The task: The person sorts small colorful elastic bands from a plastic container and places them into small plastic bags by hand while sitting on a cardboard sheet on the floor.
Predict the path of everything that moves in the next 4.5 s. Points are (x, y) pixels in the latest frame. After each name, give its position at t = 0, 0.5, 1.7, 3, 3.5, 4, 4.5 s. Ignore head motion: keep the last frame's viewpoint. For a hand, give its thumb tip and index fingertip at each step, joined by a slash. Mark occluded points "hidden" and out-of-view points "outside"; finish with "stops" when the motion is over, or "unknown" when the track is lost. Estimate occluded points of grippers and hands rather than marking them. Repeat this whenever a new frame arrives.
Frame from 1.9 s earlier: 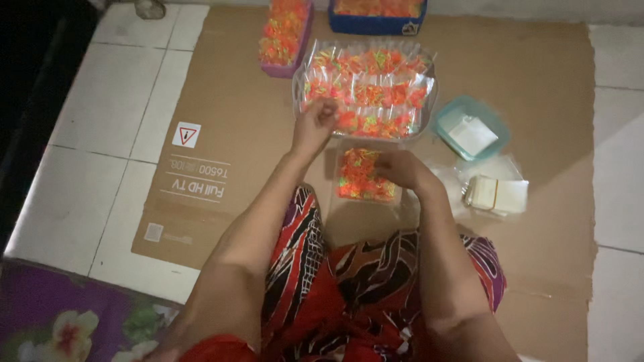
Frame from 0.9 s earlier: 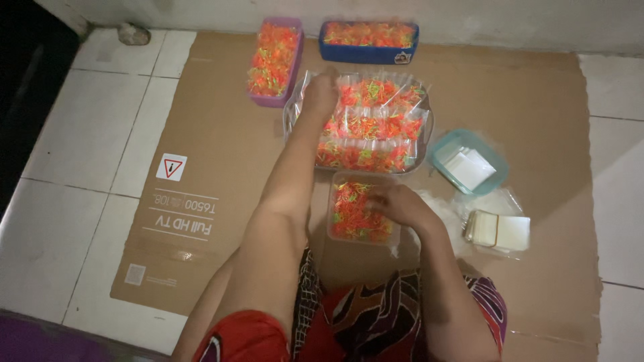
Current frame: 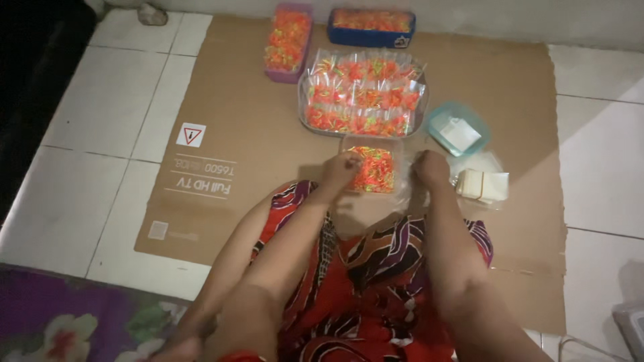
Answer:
small clear plastic bag: hidden (415, 191) (360, 153) (365, 155) (371, 154) (380, 155) (372, 156)
left hand: (361, 164)/(364, 159) (358, 163)/(361, 157) (351, 144)/(350, 139) (365, 143)/(367, 131) (368, 145)/(375, 139) (377, 155)/(379, 151) (371, 145)/(369, 152)
right hand: (421, 161)/(421, 165) (424, 173)/(427, 172) (358, 146)/(364, 139) (372, 149)/(369, 141) (375, 141)/(370, 147) (381, 130)/(381, 151) (370, 162)/(371, 156)

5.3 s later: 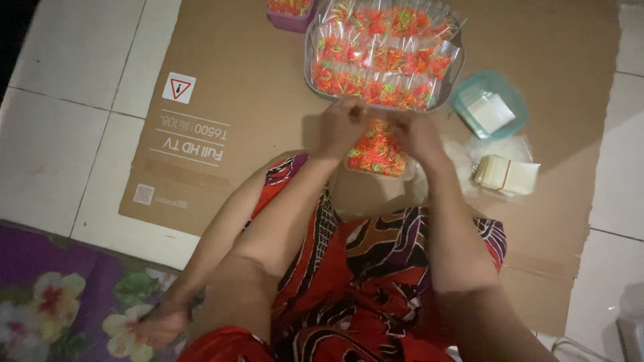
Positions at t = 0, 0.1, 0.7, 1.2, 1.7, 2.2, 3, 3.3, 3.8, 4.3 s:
small clear plastic bag: (376, 127) (372, 127) (380, 128) (387, 130) (386, 127) (385, 124) (383, 127) (381, 126) (386, 113) (387, 114)
left hand: (363, 111)/(367, 109) (364, 111)/(365, 107) (375, 119)/(378, 122) (386, 135)/(381, 125) (381, 132)/(380, 121) (374, 127)/(376, 118) (384, 134)/(376, 128) (387, 131)/(383, 122) (384, 120)/(381, 94) (383, 113)/(385, 99)
right hand: (393, 128)/(391, 123) (371, 151)/(382, 128) (411, 124)/(412, 115) (393, 127)/(381, 112) (391, 114)/(387, 105) (380, 151)/(381, 144) (387, 122)/(379, 110) (382, 137)/(372, 125) (399, 115)/(398, 106) (389, 124)/(394, 115)

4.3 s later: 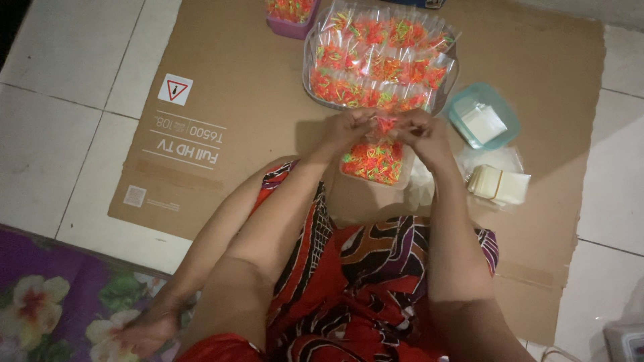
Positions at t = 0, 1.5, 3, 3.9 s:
small clear plastic bag: (384, 125) (379, 128) (379, 136) (378, 134)
left hand: (380, 124)/(383, 110) (379, 127)/(383, 115) (373, 134)/(374, 129) (374, 131)/(380, 123)
right hand: (386, 135)/(391, 126) (392, 134)/(391, 130) (401, 143)/(397, 140) (384, 159)/(381, 155)

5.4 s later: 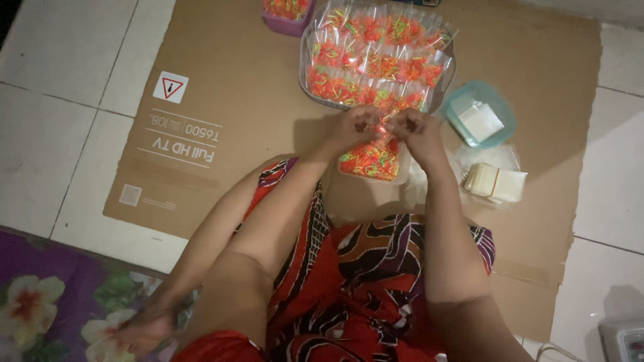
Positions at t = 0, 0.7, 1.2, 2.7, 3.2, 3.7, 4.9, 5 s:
small clear plastic bag: (383, 129) (381, 131) (378, 129) (377, 129) (377, 127) (381, 129) (360, 69) (348, 66)
left hand: (390, 140)/(383, 115) (383, 145)/(380, 134) (397, 132)/(380, 114) (388, 143)/(389, 125) (385, 127)/(383, 116) (380, 121)/(379, 117) (357, 61)/(361, 55) (351, 59)/(353, 51)
right hand: (386, 126)/(389, 122) (392, 130)/(387, 122) (414, 109)/(409, 107) (403, 124)/(393, 120) (385, 122)/(385, 113) (386, 119)/(387, 115) (376, 163)/(373, 162) (379, 166)/(375, 162)

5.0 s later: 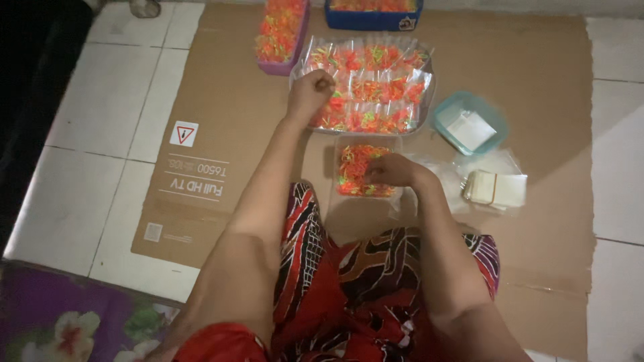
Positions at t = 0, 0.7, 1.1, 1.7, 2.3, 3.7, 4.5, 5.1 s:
small clear plastic bag: (331, 96) (316, 88) (313, 85) hidden hidden hidden hidden hidden
small clear plastic bag: hidden hidden hidden (418, 180) (428, 171) (369, 158) (364, 139) (366, 150)
left hand: (333, 89)/(334, 82) (328, 104)/(329, 98) (320, 121)/(321, 113) (342, 155)/(346, 149) (340, 160)/(346, 152) (360, 155)/(355, 142) (364, 136)/(358, 120) (362, 141)/(361, 138)
right hand: (368, 183)/(366, 180) (362, 166)/(356, 152) (431, 135)/(437, 136) (410, 164)/(425, 156) (444, 156)/(448, 156) (379, 152)/(379, 155) (372, 129)/(373, 136) (368, 135)/(371, 141)

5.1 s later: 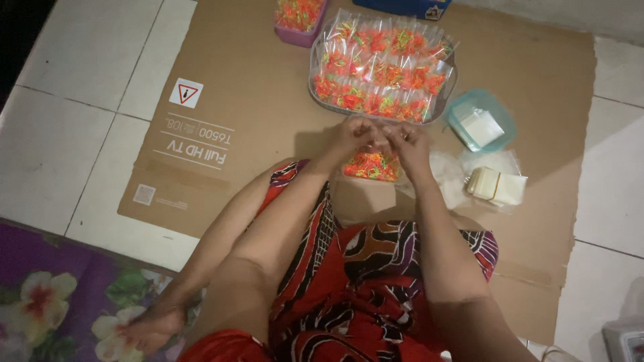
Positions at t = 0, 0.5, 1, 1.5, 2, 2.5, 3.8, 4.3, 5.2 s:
left hand: (378, 133)/(376, 129) (392, 146)/(390, 129) (383, 141)/(381, 127) (378, 142)/(379, 139) (385, 144)/(381, 141) (389, 143)/(385, 144) (372, 148)/(375, 148) (369, 149)/(371, 149) (372, 142)/(372, 141)
right hand: (385, 127)/(386, 134) (389, 137)/(385, 118) (385, 140)/(387, 125) (382, 142)/(386, 138) (386, 136)/(389, 147) (382, 130)/(386, 144) (385, 139)/(376, 126) (382, 138)/(382, 127) (373, 144)/(373, 139)

